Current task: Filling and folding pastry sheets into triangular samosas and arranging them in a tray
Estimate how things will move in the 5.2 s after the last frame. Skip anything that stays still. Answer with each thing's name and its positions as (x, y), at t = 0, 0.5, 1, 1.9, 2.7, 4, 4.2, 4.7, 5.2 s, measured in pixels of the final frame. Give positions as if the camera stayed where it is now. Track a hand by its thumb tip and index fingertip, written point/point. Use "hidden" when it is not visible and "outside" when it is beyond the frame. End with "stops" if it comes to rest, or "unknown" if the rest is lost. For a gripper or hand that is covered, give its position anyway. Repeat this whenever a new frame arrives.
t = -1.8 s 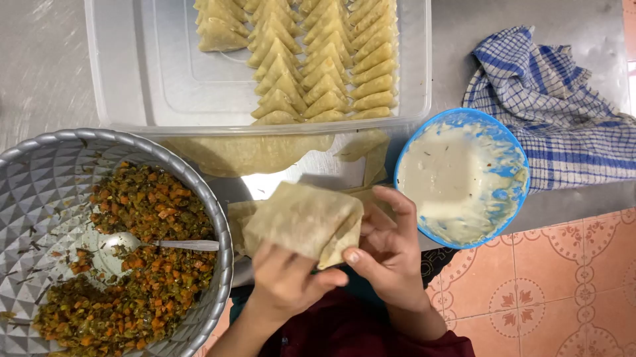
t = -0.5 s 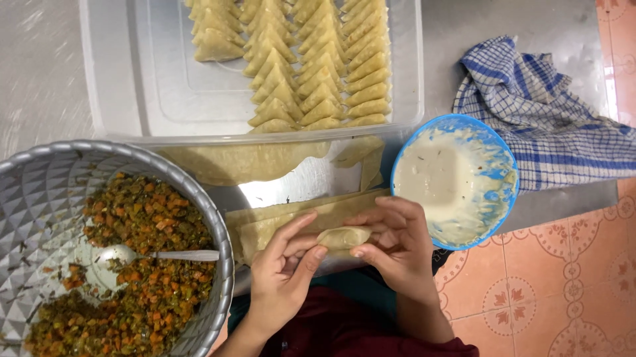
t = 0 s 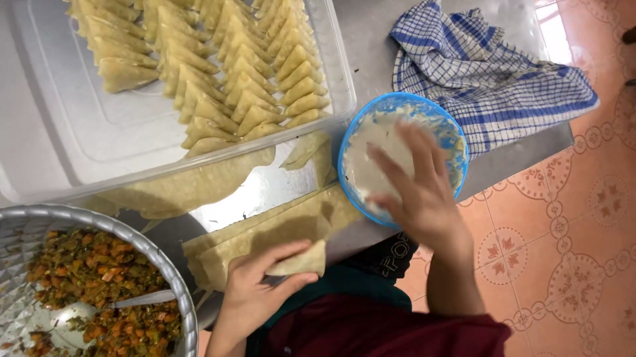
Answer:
triangular folded samosa: (301, 260) (295, 231) (274, 237) (286, 248) (290, 261) (303, 260) (295, 247) (283, 253) (281, 254)
left hand: (316, 276)/(306, 244) (309, 251)/(296, 222) (283, 261)/(265, 213) (297, 274)/(286, 231) (300, 297)/(298, 272) (283, 283)/(296, 267) (285, 260)/(274, 220) (292, 264)/(298, 267) (292, 271)/(297, 269)
right hand: (374, 200)/(372, 150) (434, 231)/(366, 226) (338, 301)/(312, 272) (297, 282)/(281, 219) (298, 300)/(270, 231) (332, 268)/(333, 200) (313, 258)/(330, 218) (329, 242)/(319, 210) (313, 261)/(303, 228)

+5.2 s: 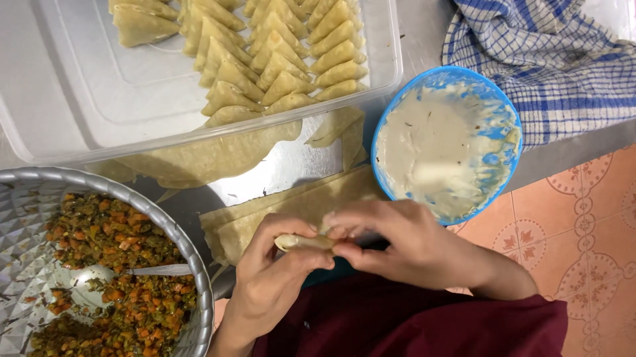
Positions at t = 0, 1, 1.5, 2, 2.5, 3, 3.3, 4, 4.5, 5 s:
triangular folded samosa: (304, 242) (312, 256) (130, 56) (153, 42) (145, 45) stops
pastry sheet for a samosa: (298, 208) (298, 208) (298, 208) (298, 208) (298, 208) (298, 208) (298, 208) (291, 229) (280, 233) (295, 223)
left hand: (315, 262)/(321, 260) (316, 282)/(311, 247) (117, 75)/(103, 43) (128, 42)/(132, 28) (151, 227)/(164, 211) (338, 235)/(311, 193) (333, 234)/(310, 197) (374, 232)/(357, 201) (366, 239)/(353, 208) (288, 219)/(282, 207)
right hand: (339, 254)/(332, 219) (354, 241)/(358, 216) (327, 192)/(322, 178) (316, 192)/(312, 181) (342, 210)/(342, 190) (359, 205)/(363, 186) (367, 207)/(368, 194) (375, 220)/(382, 214) (363, 219)/(370, 201) (384, 216)/(381, 216)

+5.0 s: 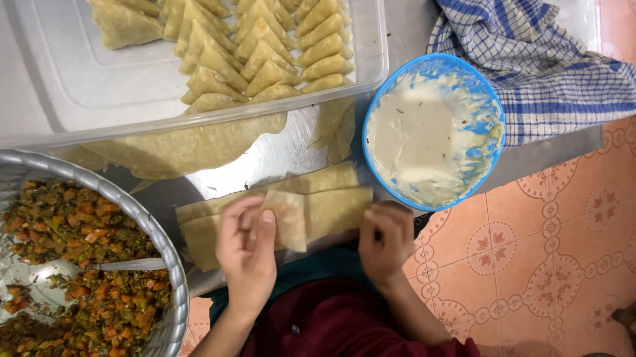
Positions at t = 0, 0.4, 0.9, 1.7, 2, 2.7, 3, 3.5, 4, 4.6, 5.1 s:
pastry sheet for a samosa: (280, 222) (208, 286) (310, 305) (330, 277) (295, 313) outside outside outside outside outside outside
metal spoon: (97, 267) (97, 267) (97, 267) (97, 267) (97, 267) (97, 267) (97, 267) (27, 242) (119, 288) (65, 344) (121, 227)
left hand: (274, 218)/(267, 205) (226, 235)/(204, 230) (321, 284)/(295, 262) (312, 256)/(305, 248) (319, 312)/(317, 309) outside outside outside outside outside outside
right hand: (368, 217)/(366, 217) (289, 218)/(307, 185) (345, 285)/(365, 268) (336, 256)/(387, 210) (352, 263)/(370, 195) (365, 293)/(355, 271) outside/(204, 355) (62, 253)/(18, 266) (96, 309)/(81, 295) outside (117, 261)/(93, 264)

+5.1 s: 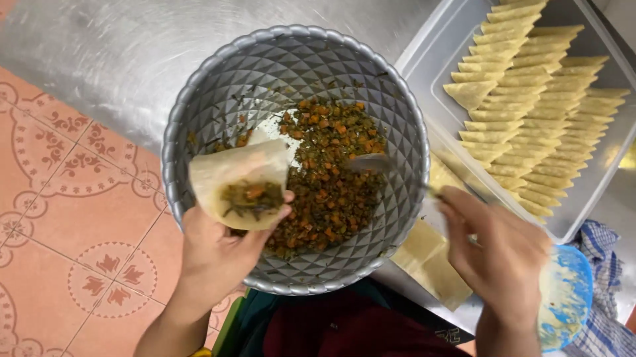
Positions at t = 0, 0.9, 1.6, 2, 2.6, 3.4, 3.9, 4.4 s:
pastry sheet for a samosa: (243, 185) (273, 196) (295, 214) (431, 281) (503, 285) (467, 274) (462, 272) (453, 271)
metal spoon: (415, 180) (412, 197) (348, 195) (312, 178) stops
left hand: (290, 218)/(280, 188) (285, 219)/(287, 186) (300, 239)/(309, 215) (428, 317)/(432, 274) (505, 302)/(514, 310) (476, 296)/(480, 304) (479, 316)/(459, 291) (460, 290)/(459, 278)
right hand: (446, 205)/(445, 196) (452, 211)/(461, 210) (375, 248)/(378, 220) (443, 311)/(438, 278) (486, 306)/(477, 283) (469, 288)/(484, 262) (469, 304)/(486, 280) (476, 292)/(490, 272)

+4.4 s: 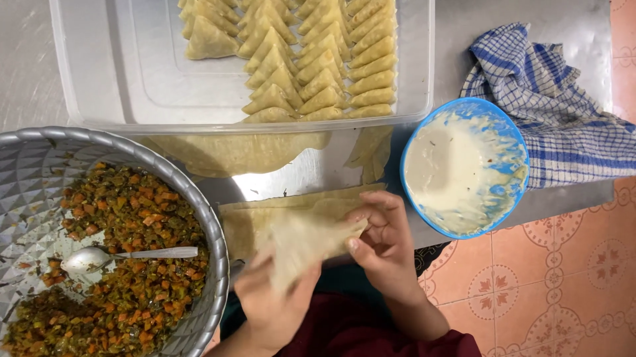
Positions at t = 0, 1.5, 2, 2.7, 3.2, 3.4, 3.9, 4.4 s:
pastry sheet for a samosa: (310, 241) (337, 234) (341, 260) (335, 227) (324, 228) (331, 232) (328, 233) (341, 249)
left hand: (319, 260)/(314, 247) (343, 244)/(333, 215) (352, 276)/(360, 230) (346, 255)/(331, 221) (337, 260)/(325, 222) (344, 259)/(337, 225) (343, 253)/(332, 204) (351, 273)/(355, 247)
right hand: (349, 240)/(363, 202) (344, 244)/(371, 214) (364, 269)/(368, 248) (535, 252)/(437, 240) (393, 268)/(379, 232) (443, 198)/(431, 194) (348, 287)/(335, 221) (393, 273)/(371, 205)

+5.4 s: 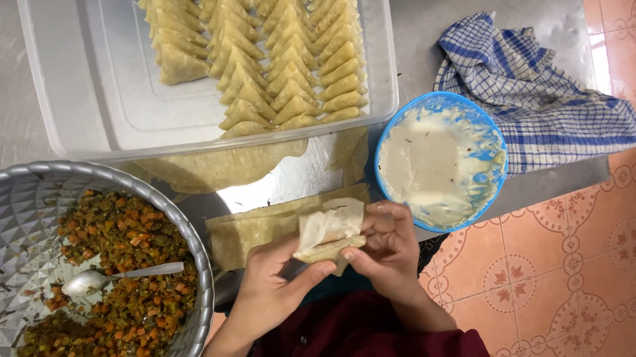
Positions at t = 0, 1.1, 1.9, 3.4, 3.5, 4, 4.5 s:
pastry sheet for a samosa: (331, 236) (322, 238) (302, 234) (181, 79) (182, 79) (188, 80) (188, 80)
pastry sheet strip: (268, 234) (268, 234) (268, 234) (268, 234) (268, 234) (268, 234) (305, 238)
left hand: (332, 264)/(333, 238) (328, 251)/(330, 231) (323, 250)/(290, 207) (258, 240)/(261, 236) (261, 241)/(265, 233) (305, 253)/(262, 214) (303, 264)/(282, 252)
right hand: (345, 250)/(372, 211) (361, 234)/(360, 201) (337, 249)/(330, 213) (186, 65)/(137, 35) (187, 65)/(141, 36) (221, 157)/(221, 150) (324, 266)/(313, 253)

